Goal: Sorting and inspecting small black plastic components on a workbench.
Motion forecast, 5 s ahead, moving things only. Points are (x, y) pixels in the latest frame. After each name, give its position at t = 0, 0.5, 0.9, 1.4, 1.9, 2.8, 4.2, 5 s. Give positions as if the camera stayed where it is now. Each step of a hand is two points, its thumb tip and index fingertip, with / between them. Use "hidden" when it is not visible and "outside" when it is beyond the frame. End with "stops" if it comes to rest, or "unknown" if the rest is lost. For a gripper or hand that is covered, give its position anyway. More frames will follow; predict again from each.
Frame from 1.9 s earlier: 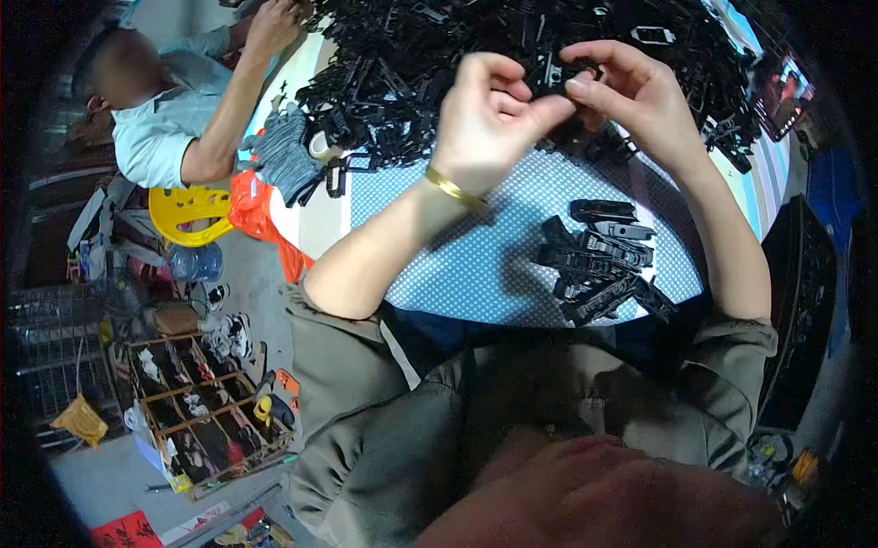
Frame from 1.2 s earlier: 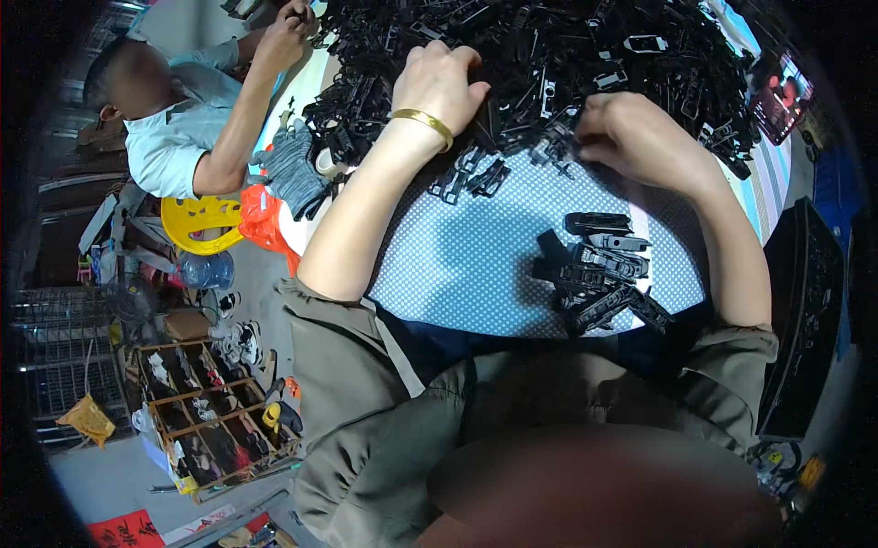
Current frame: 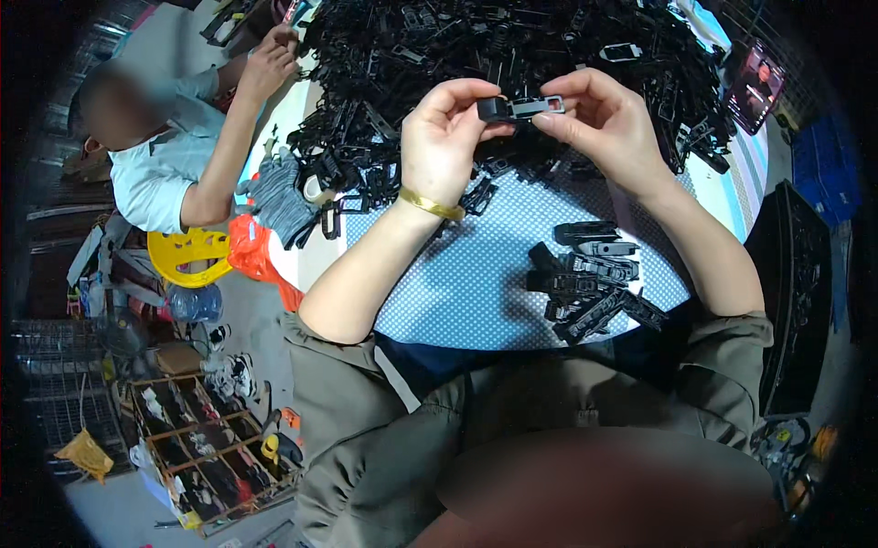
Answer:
black plastic latch body: (499, 110) (504, 113) (508, 123) (497, 112) (523, 137) (525, 133) (594, 229) (586, 228)
black plastic frame insert: (540, 105) (542, 111) (540, 123) (526, 115) (548, 137) hidden hidden hidden
left hand: (483, 105)/(492, 91) (482, 107)/(495, 93) (506, 133)/(515, 95) (486, 104)/(485, 87) (501, 124)/(517, 118) (515, 130)/(530, 112) (581, 293)/(612, 244) (517, 129)/(513, 93)
right hand: (542, 125)/(542, 95) (545, 130)/(546, 103) (545, 135)/(537, 107) (591, 125)/(595, 115) (570, 111)/(555, 81) (547, 128)/(548, 119) (563, 14)/(590, 3) (585, 190)/(597, 158)

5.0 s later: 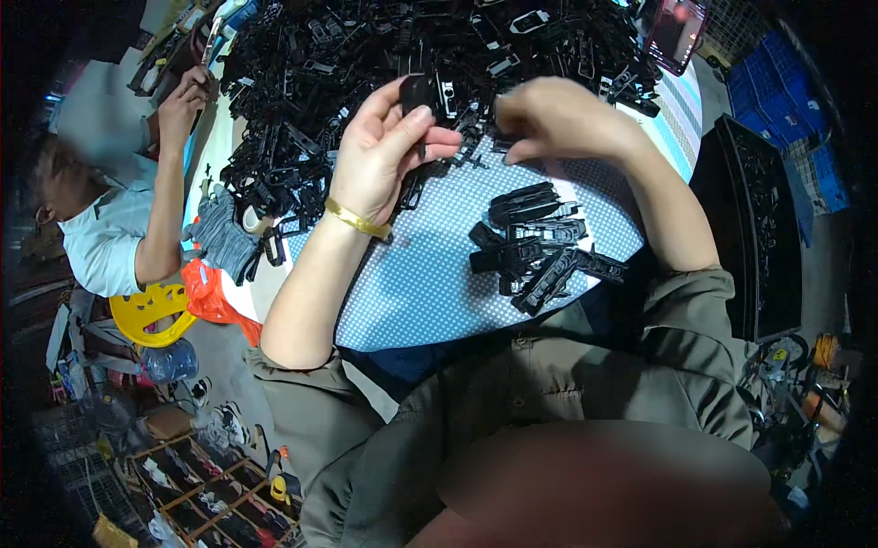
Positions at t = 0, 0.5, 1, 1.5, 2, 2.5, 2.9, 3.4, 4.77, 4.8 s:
black plastic latch body: (417, 96) (402, 123) (452, 115) (452, 126) (457, 128) (464, 126) (447, 111) (437, 117) (531, 206) (531, 206)
black plastic frame insert: hidden (461, 99) (469, 104) (470, 122) hidden hidden hidden hidden hidden hidden
left hand: (431, 113)/(423, 80) (437, 119)/(422, 95) (422, 114)/(441, 101) (432, 121)/(443, 106) (447, 120)/(444, 91) (439, 120)/(448, 106) (424, 115)/(435, 94) (440, 122)/(435, 96) (499, 172)/(506, 149) (492, 160)/(498, 139)
right hand: (515, 160)/(520, 126) (477, 110)/(463, 99) (475, 114)/(465, 89) (473, 132)/(464, 107) (483, 89)/(473, 63) (525, 27)/(515, 5) (469, 99)/(464, 86) (461, 112)/(456, 98) (566, 85)/(546, 54) (562, 87)/(540, 56)

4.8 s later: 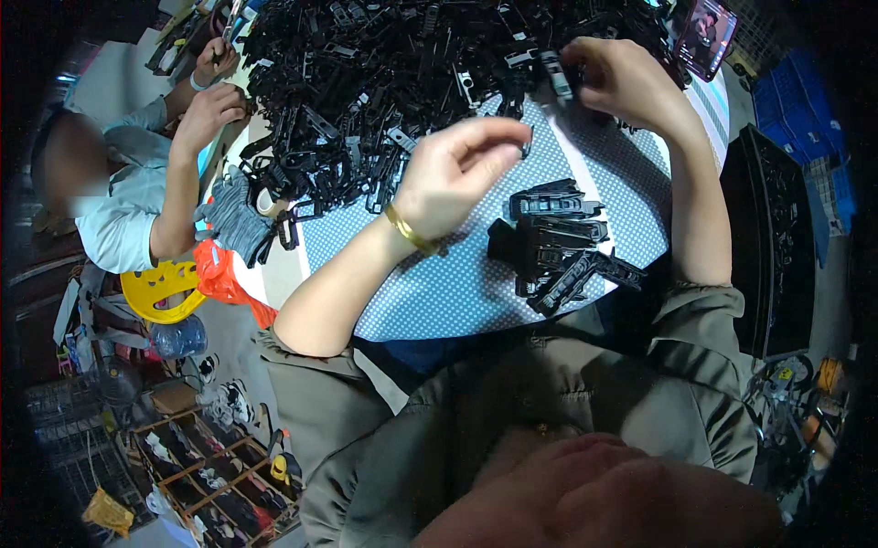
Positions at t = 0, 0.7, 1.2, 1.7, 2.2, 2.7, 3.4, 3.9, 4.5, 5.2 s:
black plastic latch body: (557, 78) (435, 82) (436, 110) (471, 108) (471, 115) (414, 69) (483, 113) (484, 122) (473, 114) (513, 187)
left hand: (515, 155)/(522, 134) (443, 102)/(450, 86) (450, 110)/(442, 85) (443, 100)/(465, 93) (455, 105)/(475, 91) (383, 75)/(397, 61) (468, 115)/(475, 93) (473, 128)/(473, 100) (464, 120)/(455, 84) (521, 191)/(549, 158)
right hand: (589, 85)/(569, 51) (545, 147)/(513, 129) (529, 103)/(492, 72) (516, 95)/(501, 79) (503, 121)/(485, 106) (506, 125)/(475, 111) (508, 102)/(508, 89) (506, 118)/(516, 106) (501, 127)/(493, 92) (539, 92)/(565, 79)

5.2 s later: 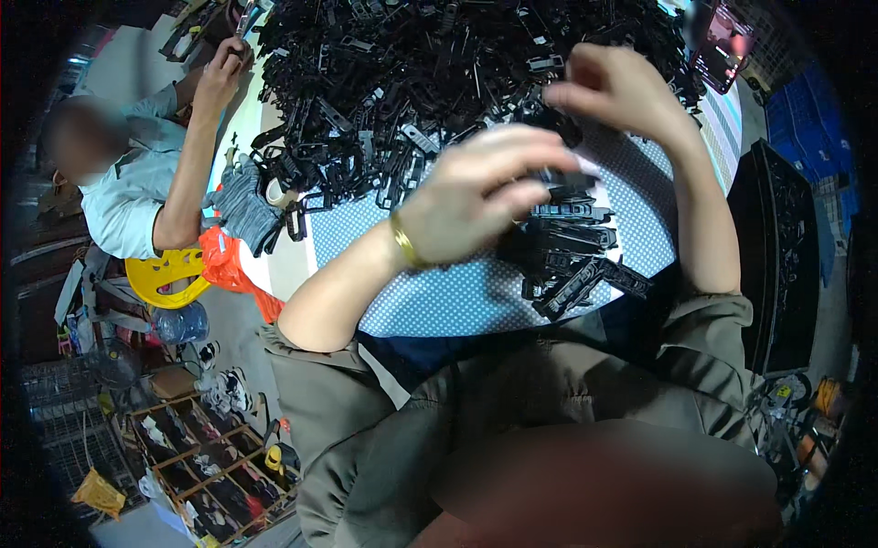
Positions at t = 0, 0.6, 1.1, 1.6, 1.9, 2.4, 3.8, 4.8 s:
black plastic latch body: (528, 189) (495, 201) stops
black plastic latch body: hidden (503, 99) (475, 84) (492, 117) (486, 111) (494, 107) (450, 127) (484, 114)
left hand: (536, 193)/(565, 162) (496, 117)/(495, 94) (449, 86)/(459, 84) (511, 149)/(515, 141) (505, 144)/(502, 134) (498, 127)/(494, 99) (487, 131)/(492, 121) (469, 96)/(486, 94)
right hand: (558, 96)/(584, 84) (521, 83)/(507, 69) (533, 131)/(509, 118) (520, 125)/(508, 102) (507, 122)/(494, 102) (522, 105)/(503, 81) (530, 81)/(540, 76) (526, 127)/(511, 109)

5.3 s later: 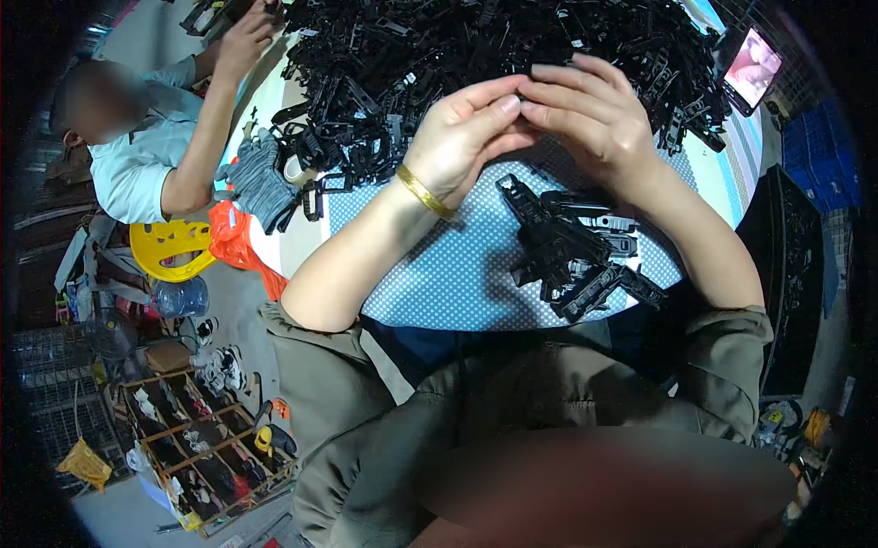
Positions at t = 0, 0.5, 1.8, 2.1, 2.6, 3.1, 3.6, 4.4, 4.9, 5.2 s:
black plastic latch body: (523, 110) (480, 59) (524, 104) (519, 106) (517, 108) (521, 98) (601, 205) (588, 213) stops
black plastic latch body: hidden hidden hidden hidden hidden hidden (574, 110) (482, 56) (522, 107) (517, 110)
left hand: (509, 97)/(527, 83) (445, 56)/(458, 47) (493, 89)/(504, 70) (500, 98)/(511, 77) (532, 119)/(517, 83) (521, 108)/(519, 66) (584, 256)/(614, 232) (465, 65)/(468, 47) (503, 100)/(518, 91) (500, 99)/(513, 91)
right hand: (549, 121)/(534, 104) (514, 142)/(497, 121) (569, 81)/(561, 81) (547, 101)/(541, 86) (539, 114)/(537, 92) (552, 112)/(546, 101) (592, 116)/(585, 98) (536, 146)/(532, 133) (558, 100)/(540, 83) (551, 108)/(537, 90)

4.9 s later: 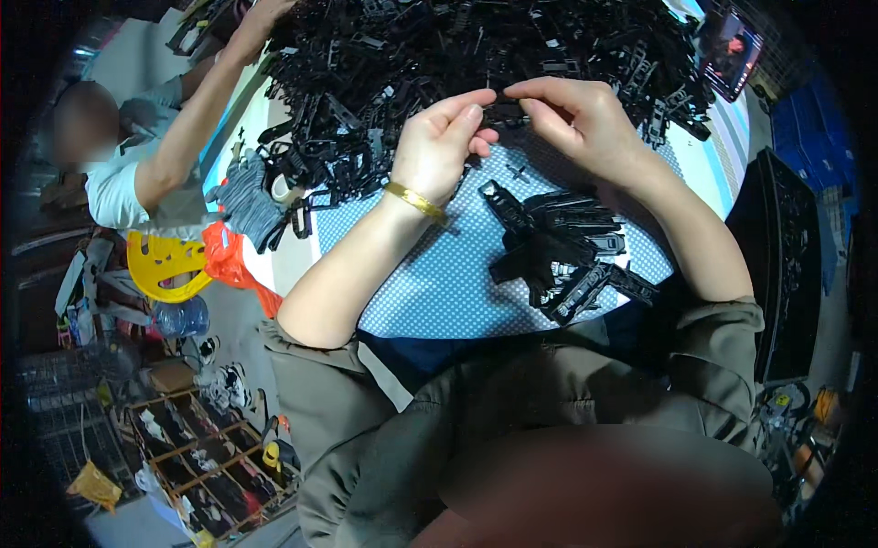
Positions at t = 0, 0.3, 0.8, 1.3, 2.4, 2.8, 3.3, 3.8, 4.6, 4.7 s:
black plastic latch body: (497, 112) (492, 115) (494, 113) (508, 113) (503, 119) (496, 119) (498, 121) (514, 118) (592, 232) (592, 232)
left hand: (477, 107)/(492, 96) (474, 106)/(487, 96) (488, 115)/(494, 100) (496, 115)/(498, 91) (475, 109)/(492, 97) (494, 118)/(487, 96) (494, 126)/(486, 96) (504, 125)/(499, 72) (512, 136)/(509, 80) (513, 139)/(504, 78)
right hand: (531, 102)/(512, 87) (524, 111)/(509, 94) (519, 118)/(503, 99) (560, 51)/(556, 38) (538, 133)/(511, 102) (533, 134)/(505, 104) (527, 142)/(504, 109) (550, 95)/(527, 86) (527, 134)/(512, 88) (536, 126)/(534, 84)

